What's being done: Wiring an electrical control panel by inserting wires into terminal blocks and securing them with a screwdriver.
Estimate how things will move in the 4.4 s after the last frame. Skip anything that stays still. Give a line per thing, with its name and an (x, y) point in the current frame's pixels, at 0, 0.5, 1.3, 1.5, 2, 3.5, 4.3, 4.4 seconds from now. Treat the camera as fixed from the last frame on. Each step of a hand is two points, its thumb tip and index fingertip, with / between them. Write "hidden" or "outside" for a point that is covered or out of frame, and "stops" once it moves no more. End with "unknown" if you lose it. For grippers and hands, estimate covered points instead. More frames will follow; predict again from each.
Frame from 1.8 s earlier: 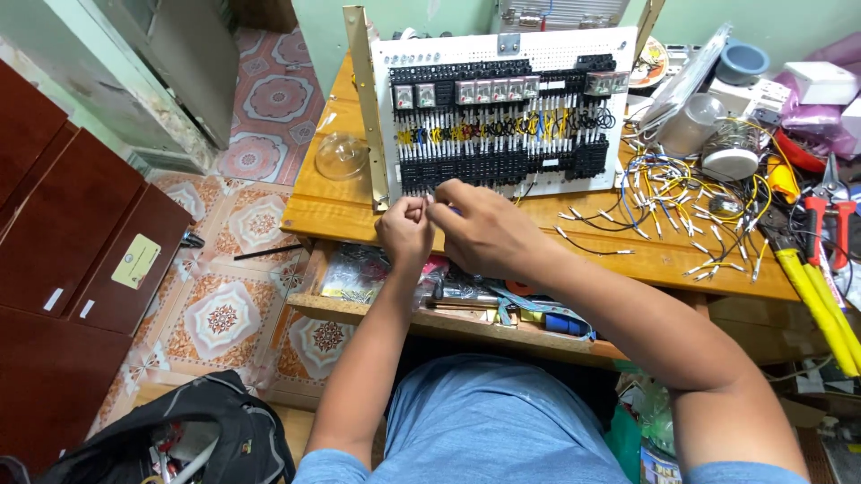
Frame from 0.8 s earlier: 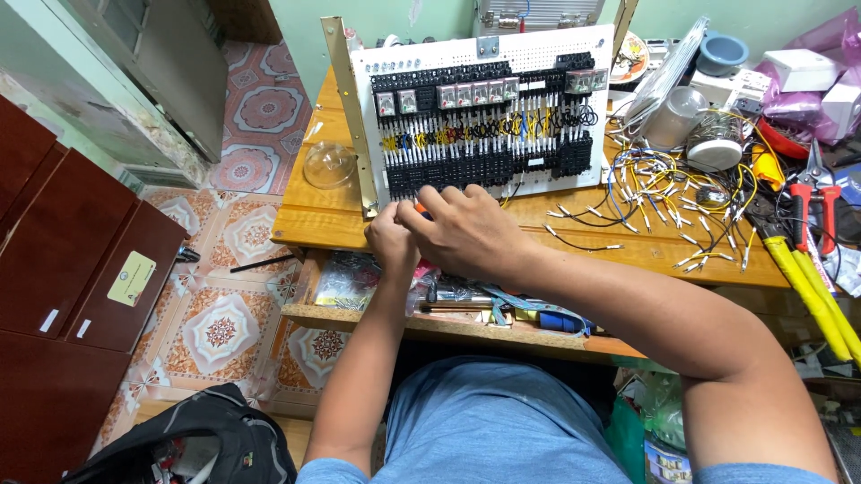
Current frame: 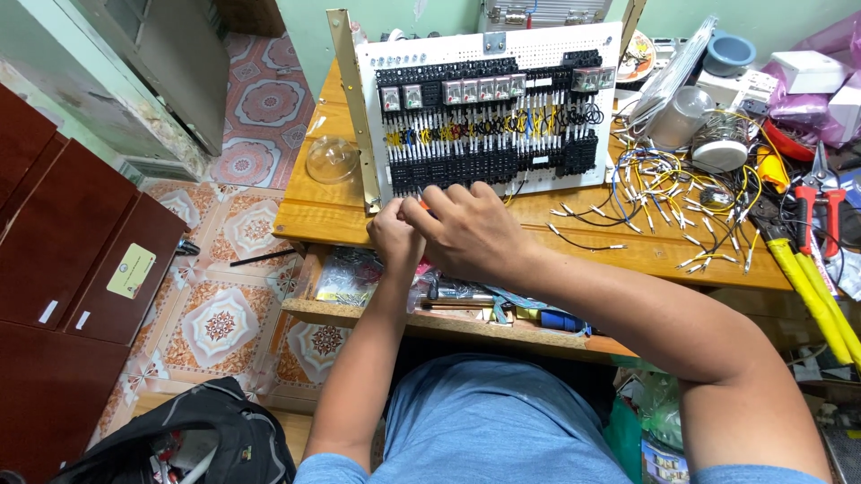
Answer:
orange and blue screwdriver: (422, 206) (420, 204) (489, 216) (482, 228) (481, 231) (477, 227) (489, 237) (493, 235)
left hand: (417, 205)/(418, 212) (420, 211)/(421, 211) (428, 207)/(426, 212) (442, 214)/(435, 206) (441, 210)/(434, 211) stops
right hand: (428, 235)/(421, 214) (425, 229)/(428, 220) (463, 200)/(460, 195) (456, 210)/(454, 201) (456, 212)/(451, 202) (449, 219)/(442, 194) (477, 199)/(465, 189) (482, 196)/(471, 185)

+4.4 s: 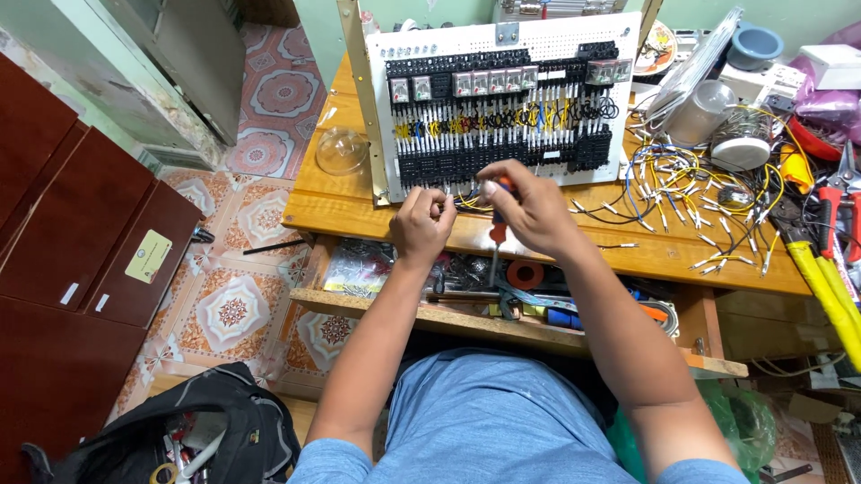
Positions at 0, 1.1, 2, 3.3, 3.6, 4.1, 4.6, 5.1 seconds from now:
orange and blue screwdriver: (499, 226) hidden (454, 206) (453, 202) (470, 213) (491, 227) (468, 236) (463, 236)
right hand: (489, 186)/(478, 174) (469, 207)/(457, 197) (453, 214)/(440, 209) (453, 220)/(440, 208) (446, 219)/(437, 213) (475, 196)/(468, 185) (451, 193)/(449, 191) (453, 189)/(449, 191)

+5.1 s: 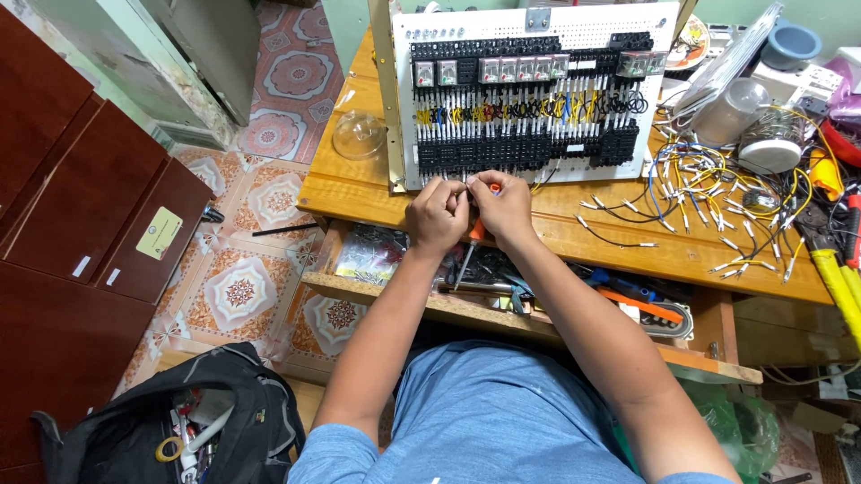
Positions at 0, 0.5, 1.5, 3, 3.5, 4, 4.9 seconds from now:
orange and blue screwdriver: (478, 229) (477, 230) (519, 225) (497, 189) (487, 187) (477, 184) (491, 175)
right hand: (470, 180)/(466, 182) (474, 178)/(470, 181) (513, 183)/(505, 171) (487, 206)/(486, 189) (477, 205)/(484, 181) (477, 209)/(475, 189) (469, 195)/(474, 162)

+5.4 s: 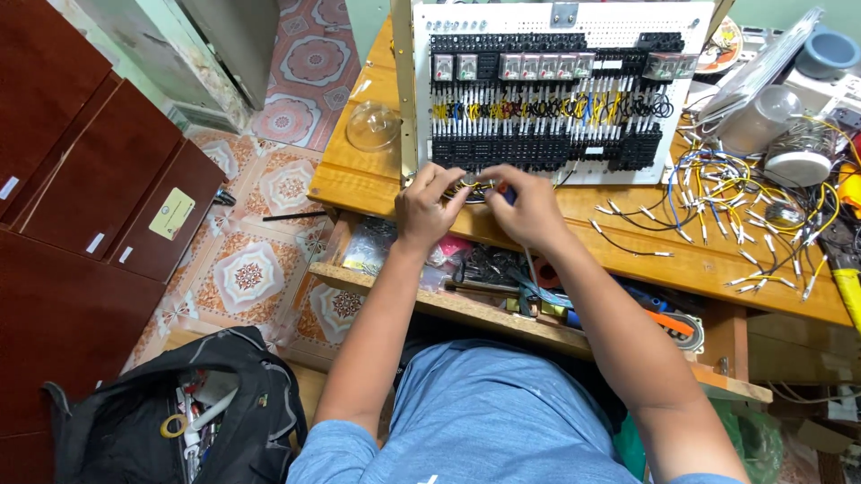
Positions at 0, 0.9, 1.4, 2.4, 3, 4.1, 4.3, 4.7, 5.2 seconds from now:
orange and blue screwdriver: (514, 212) (508, 216) (509, 210) (513, 211) hidden (677, 217) (596, 213) (567, 229) (552, 225)
short yellow wire with white ferrules: hidden hidden hidden hidden hidden (631, 158) (550, 165) (528, 179) (521, 213)
left hand: (468, 188)/(462, 177) (469, 184)/(464, 181) (474, 180)/(437, 141) (469, 179)/(435, 139) (457, 176)/(431, 142) (501, 179)/(497, 170) (541, 178)/(540, 163) (532, 173)/(533, 162) (516, 213)/(521, 207)
right hand: (489, 205)/(474, 181) (485, 201)/(487, 179) (485, 200)/(487, 180) (488, 199)/(488, 175) (721, 179)/(723, 174) (635, 180)/(636, 171) (554, 186)/(555, 176) (533, 202)/(535, 199) (525, 237)/(527, 230)

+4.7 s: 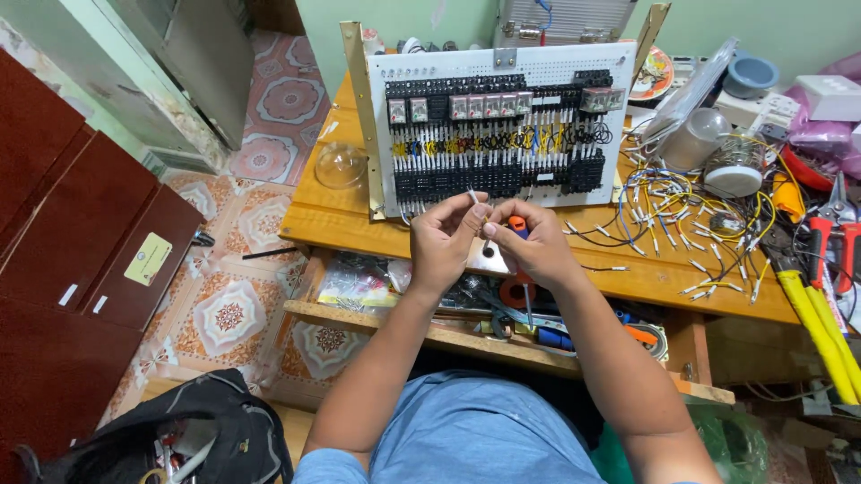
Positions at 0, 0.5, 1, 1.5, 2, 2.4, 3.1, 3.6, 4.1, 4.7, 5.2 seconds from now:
orange and blue screwdriver: (521, 253) (509, 248) (501, 250) stops
short yellow wire with white ferrules: (480, 208) (480, 239) (467, 252) (466, 267) (466, 269) (466, 272) (466, 273) (467, 273) (469, 272) (468, 257) (468, 256)
left hand: (482, 203)/(483, 193) (476, 240)/(480, 233) (464, 242)/(469, 236) (469, 251)/(473, 247) (471, 254)/(472, 247) (470, 255)/(475, 249) (471, 256)/(473, 247) stops
right hand: (486, 229)/(489, 226) (485, 262)/(487, 255) (477, 262)/(477, 256) (476, 249)/(471, 241) (477, 251)/(472, 247) (475, 257)/(470, 252) (475, 258)/(472, 253) (474, 257)/(472, 253) (476, 252)/(472, 244) (476, 248)/(475, 246) (476, 247)/(478, 249)

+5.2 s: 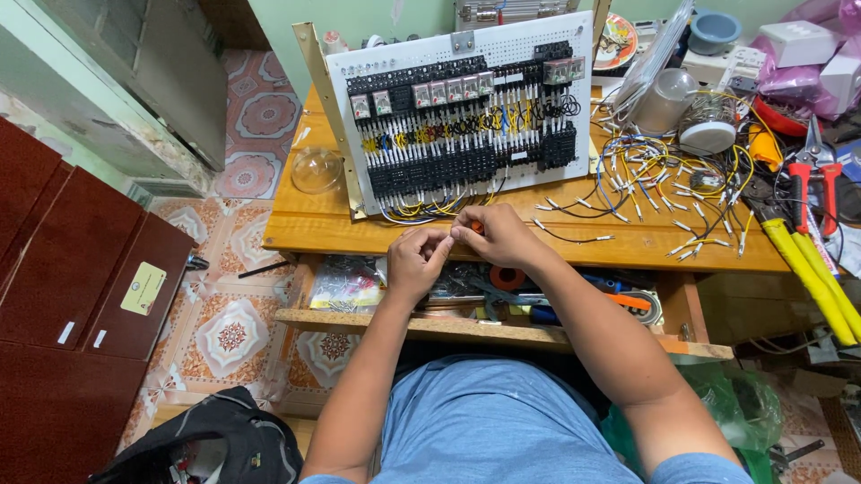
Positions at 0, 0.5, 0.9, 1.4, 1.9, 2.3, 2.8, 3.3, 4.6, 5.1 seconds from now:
short yellow wire with white ferrules: (448, 242) (449, 242) (449, 241) (450, 240) (451, 240) (451, 241) (451, 239) (450, 239) (441, 233) (411, 204)
left hand: (451, 238)/(447, 235) (449, 238)/(448, 239) (449, 238)/(447, 238) (449, 236)/(449, 236) (450, 236)/(449, 237) (451, 238)/(449, 237) (450, 240)/(447, 235) (450, 241)/(447, 236) (440, 234)/(436, 234) (410, 200)/(408, 205)
right hand: (454, 232)/(457, 234) (455, 233)/(460, 237) (455, 232)/(460, 236) (456, 230)/(460, 236) (456, 232)/(461, 236) (456, 232)/(461, 235) (458, 229)/(463, 232) (458, 231)/(462, 235) (459, 220)/(462, 214) (457, 223)/(459, 220)

